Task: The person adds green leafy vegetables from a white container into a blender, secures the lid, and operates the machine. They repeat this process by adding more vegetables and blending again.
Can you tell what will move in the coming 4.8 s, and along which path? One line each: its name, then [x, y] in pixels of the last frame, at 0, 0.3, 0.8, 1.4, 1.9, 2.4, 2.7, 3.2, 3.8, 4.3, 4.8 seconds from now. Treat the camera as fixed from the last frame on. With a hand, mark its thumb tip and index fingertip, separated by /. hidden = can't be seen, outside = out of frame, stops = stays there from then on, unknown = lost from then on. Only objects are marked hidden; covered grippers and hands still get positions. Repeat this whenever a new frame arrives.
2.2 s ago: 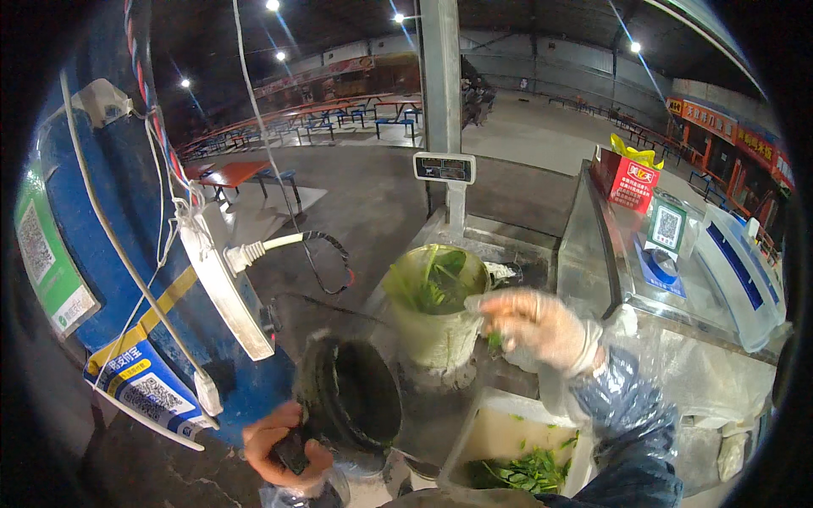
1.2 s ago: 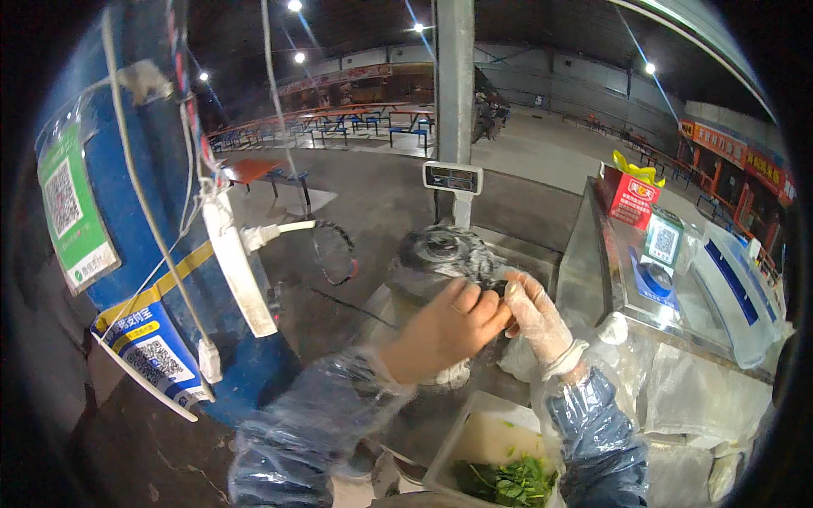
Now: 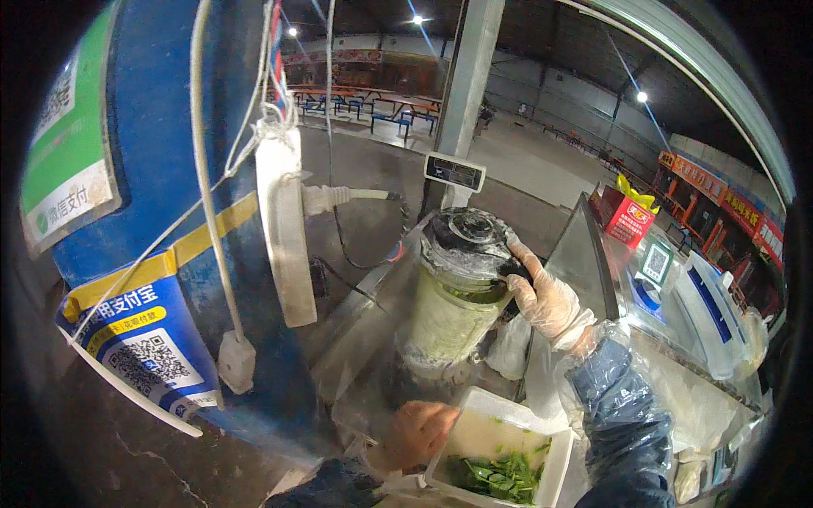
black round blender lid: [466, 241] [474, 253] [477, 259] [476, 267] [475, 269] [476, 259] [467, 257] stops
left hand: [448, 425]/[457, 410] [439, 353]/[447, 328] [466, 248]/[457, 227] [452, 245]/[443, 228] [453, 240]/[443, 227] [493, 281]/[456, 233] [500, 275]/[458, 237] [417, 383]/[396, 360] [405, 387]/[385, 374] [399, 384]/[384, 362] [402, 386]/[387, 363]
right hand: [512, 280]/[515, 242] [517, 293]/[519, 257] [505, 312]/[509, 276] [508, 311]/[509, 255] [501, 321]/[506, 250] [519, 252]/[510, 257] [521, 238]/[505, 250] [525, 261]/[514, 274] [549, 262]/[521, 260] [545, 267]/[518, 269] [546, 268]/[514, 271]

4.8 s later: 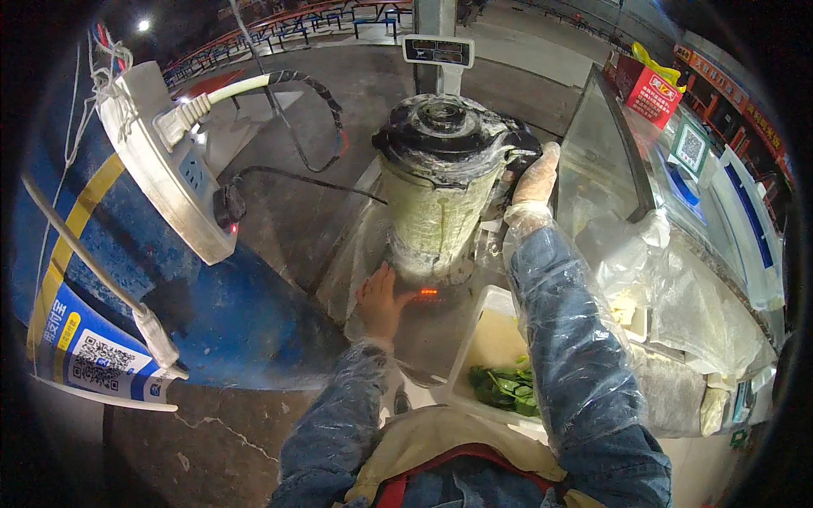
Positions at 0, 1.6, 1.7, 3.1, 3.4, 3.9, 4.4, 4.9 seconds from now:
left hand: [411, 294]/[390, 271] [428, 296]/[389, 270] [428, 296]/[389, 270] [440, 274]/[398, 241] stops
right hand: [557, 142]/[518, 148] [553, 145]/[518, 150] [555, 145]/[516, 151] [555, 139]/[530, 140] stops

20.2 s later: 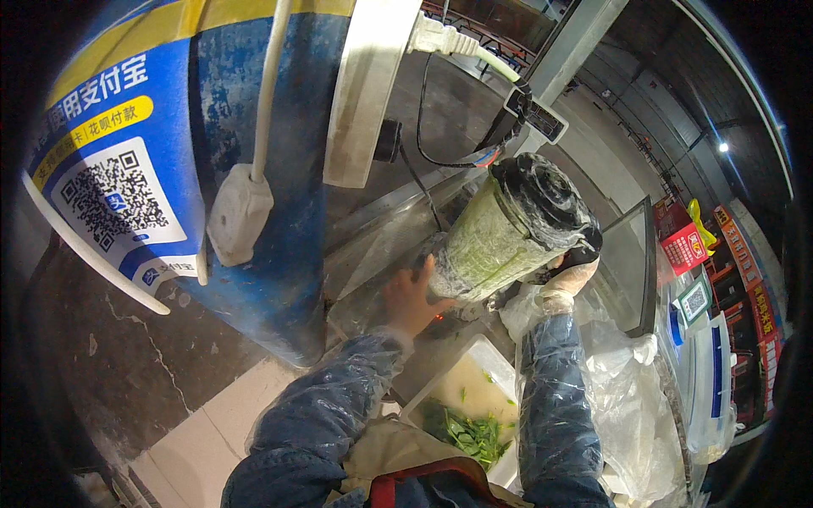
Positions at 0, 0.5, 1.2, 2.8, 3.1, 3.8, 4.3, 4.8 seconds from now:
left hand: [448, 304]/[430, 258] [448, 304]/[431, 259] [446, 300]/[417, 250] [345, 417]/[338, 391] [369, 366]/[371, 349] [513, 217]/[539, 199] [488, 243]/[479, 205] [423, 318]/[409, 267]
right hand: [589, 238]/[583, 226] [593, 237]/[583, 227] [578, 263]/[560, 264] [460, 481]/[458, 476] [457, 455]/[455, 448] [475, 438]/[479, 430] [479, 443]/[482, 437] [474, 435]/[476, 430]

